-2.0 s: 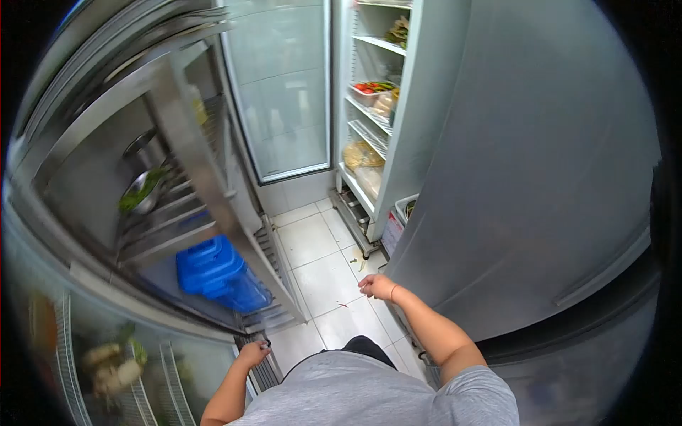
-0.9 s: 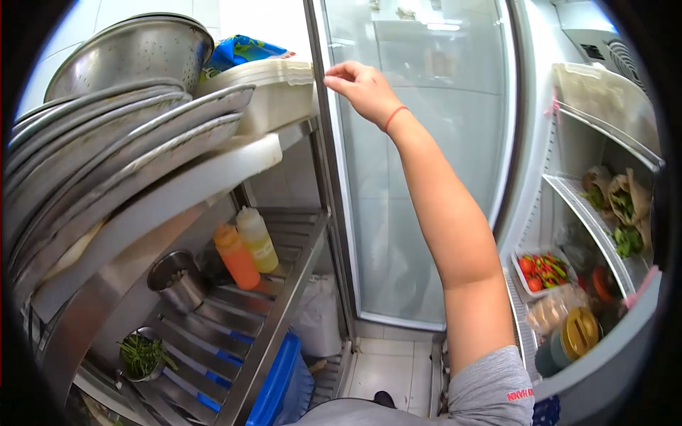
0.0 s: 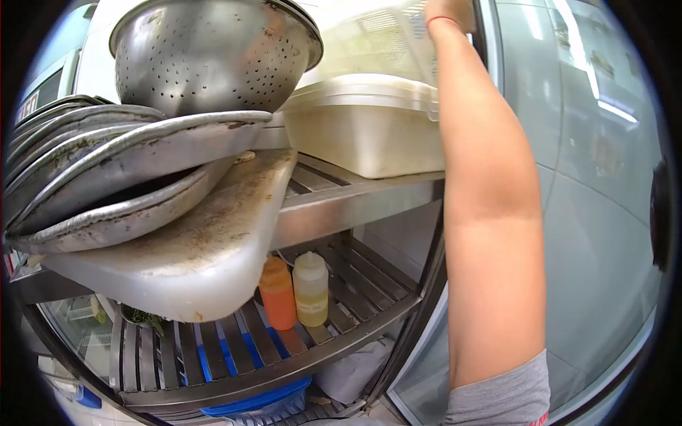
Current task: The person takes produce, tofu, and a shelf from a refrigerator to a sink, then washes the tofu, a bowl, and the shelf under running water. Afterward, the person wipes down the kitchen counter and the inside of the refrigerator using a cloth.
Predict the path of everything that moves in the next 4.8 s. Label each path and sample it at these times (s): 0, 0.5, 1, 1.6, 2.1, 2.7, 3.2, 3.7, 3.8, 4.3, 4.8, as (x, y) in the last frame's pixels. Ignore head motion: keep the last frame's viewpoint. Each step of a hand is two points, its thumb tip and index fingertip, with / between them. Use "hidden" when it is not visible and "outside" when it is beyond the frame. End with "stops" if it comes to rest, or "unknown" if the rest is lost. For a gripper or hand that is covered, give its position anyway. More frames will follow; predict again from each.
large white plastic basket: (368, 45) (400, 20) (541, 68) (642, 131) (601, 130) (641, 265) outside outside outside outside outside
stack of white plastic baskets: (364, 128) (364, 128) (364, 128) (364, 128) (443, 148) (394, 156) stops

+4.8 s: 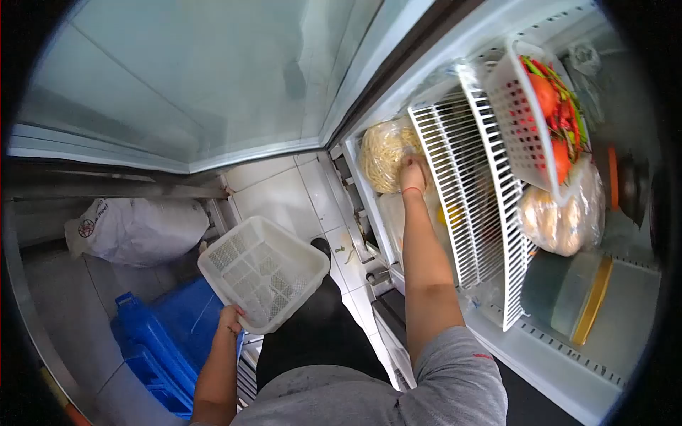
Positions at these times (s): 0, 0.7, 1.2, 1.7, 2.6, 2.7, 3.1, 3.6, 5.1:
large white plastic basket: (263, 273) (267, 270) (262, 280) (262, 326) (226, 285) (209, 273) (183, 286) (173, 282) (276, 295)
bag of yellow noodles: (386, 155) (381, 153) (344, 213) (240, 411) hidden hidden hidden (35, 249) hidden
left hand: (241, 309)/(241, 306) (246, 310)/(247, 302) (250, 312)/(248, 305) (275, 351)/(269, 344) (237, 341)/(233, 321) (225, 331)/(220, 310) (209, 337)/(202, 314) (199, 332)/(198, 319) (263, 344)/(262, 332)
right hand: (403, 153)/(412, 155) (395, 144)/(397, 151) (464, 172)/(455, 183) unknown

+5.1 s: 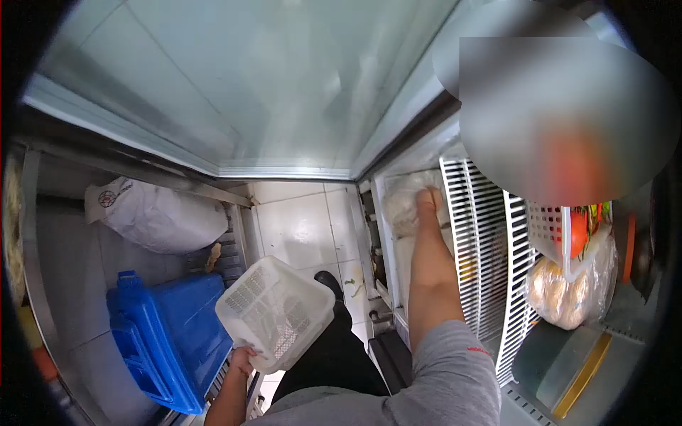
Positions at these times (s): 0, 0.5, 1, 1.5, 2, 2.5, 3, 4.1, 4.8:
large white plastic basket: (275, 313) (258, 318) (271, 336) (275, 314) (302, 259) (317, 220) stops
bag of white noodles: (407, 206) (317, 273) hidden hidden hidden hidden hidden hidden hidden
orange: (466, 268) (466, 268) (466, 268) (466, 268) (466, 268) (465, 268) (376, 233) (303, 270) (300, 302)
small white basket of oranges and tomatoes: hidden hidden hidden hidden hidden hidden (494, 247) (362, 279) (348, 292)
broccoli head: hidden hidden hidden hidden hidden hidden hidden (392, 269) (371, 249)
left hand: (252, 354)/(253, 343) (251, 347)/(254, 339) (236, 356)/(234, 343) (238, 347)/(237, 333) (278, 285)/(275, 281) (279, 292)/(275, 288) (381, 233)/(384, 226) (314, 306)/(317, 252) (378, 310)/(406, 269)
right hand: (422, 194)/(426, 192) (354, 254)/(349, 239) unknown

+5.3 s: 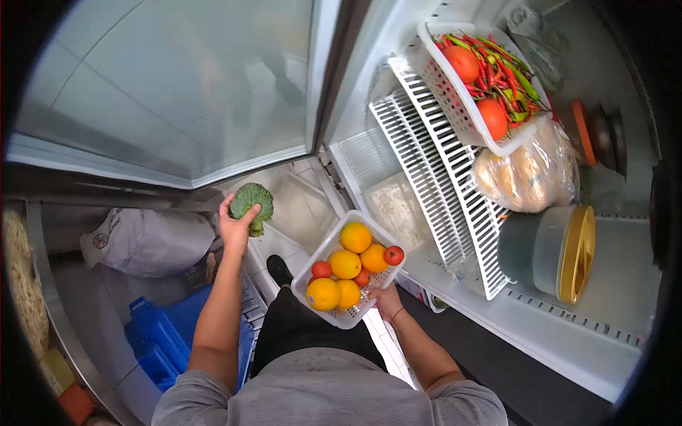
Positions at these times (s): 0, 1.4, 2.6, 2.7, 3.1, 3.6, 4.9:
orange: (323, 294) (253, 349) hidden hidden hidden hidden hidden
small white basket of oranges and tomatoes: (348, 268) (354, 200) hidden hidden hidden hidden hidden
broccoli head: (252, 203) hidden (288, 196) stops
broccoli head: (403, 120) (403, 120) (403, 120) (403, 120) (411, 112) (323, 206) (304, 210)
broccoli head: hidden hidden hidden hidden (418, 138) (418, 138) (436, 133)
left hand: (258, 207)/(236, 194) (137, 297)/(161, 212) (298, 244)/(302, 240) (292, 245)/(294, 240) (277, 255)/(277, 254) (293, 207)/(298, 208) (289, 288)/(284, 278)
right hand: (369, 292)/(368, 281) (425, 266)/(415, 231) (410, 195)/(424, 184) (416, 173)/(438, 165) (407, 123)/(427, 105) (326, 194)/(334, 178) (439, 136)/(462, 135)

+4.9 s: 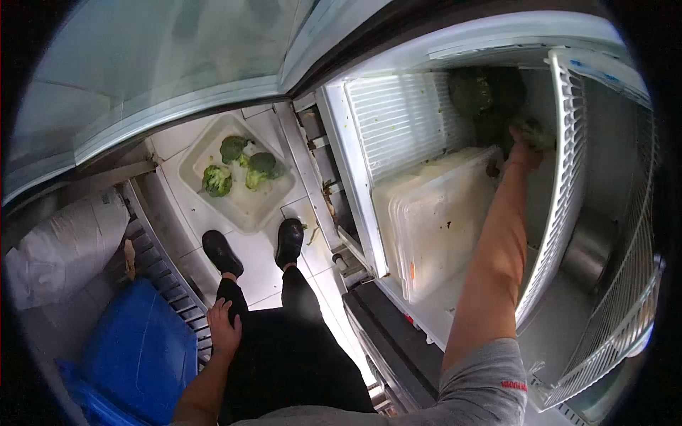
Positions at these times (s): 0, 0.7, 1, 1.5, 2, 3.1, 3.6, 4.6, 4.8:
broccoli head: (532, 135) (158, 171) (158, 171) (158, 171) (158, 171) (166, 170) (212, 169) (230, 159) (230, 159)
broccoli head: (470, 93) (470, 93) (470, 93) (470, 93) (458, 106) (251, 206) stops
left hand: (237, 317)/(228, 302) (237, 315)/(229, 300) (234, 316)/(226, 301) (231, 317)/(223, 303) (231, 310)/(223, 298) (162, 180)/(158, 182) (216, 208)/(200, 190) (402, 277)/(383, 283) (395, 279)/(376, 285)
right hand: (509, 128)/(531, 137) (386, 205)/(410, 185) (382, 209)/(408, 185) (476, 115)/(510, 112) (452, 117)/(477, 98) (272, 258)/(271, 244) (268, 274)/(266, 255) (509, 171)/(512, 179) (508, 161)/(523, 177)

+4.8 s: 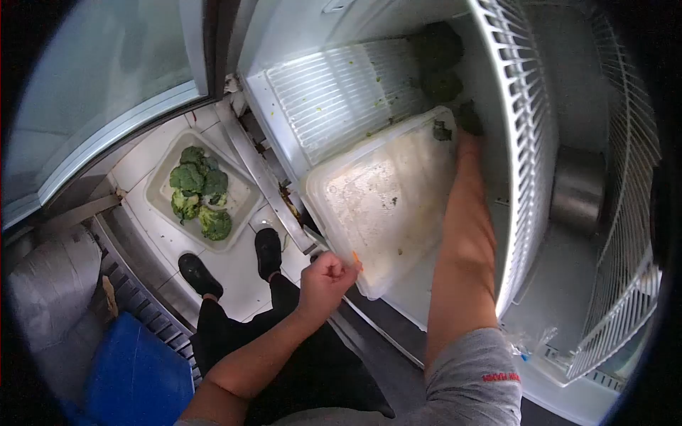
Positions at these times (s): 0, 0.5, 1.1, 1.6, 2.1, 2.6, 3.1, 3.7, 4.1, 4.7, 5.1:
broccoli head: (469, 117) (479, 122) (234, 208) (227, 198) (227, 198) (227, 198) (227, 198) (227, 198) (227, 198) (227, 198) hidden
broccoli head: (438, 47) (438, 47) (438, 47) (438, 47) (438, 47) (420, 47) (396, 31) (189, 214) (186, 225) stops
broccoli head: (441, 85) (441, 85) (441, 85) (441, 85) (441, 85) (441, 85) (441, 85) (441, 85) (428, 82) (372, 70) (181, 202)
left hand: (355, 266)/(335, 275) (214, 338)/(202, 324) (219, 339)/(208, 325) (209, 331)/(199, 318) (202, 321)/(194, 310) (205, 323)/(198, 312) (205, 325)/(199, 314) stops
right hand: (465, 118)/(486, 133) (478, 119)/(497, 141) (209, 234)/(215, 198) (419, 54)/(467, 54) (419, 55)/(443, 55) (432, 65)/(441, 65) (378, 52)/(424, 20) (195, 231)/(189, 190) (406, 75)/(440, 55) (350, 104)/(409, 57) (210, 198)/(224, 145)

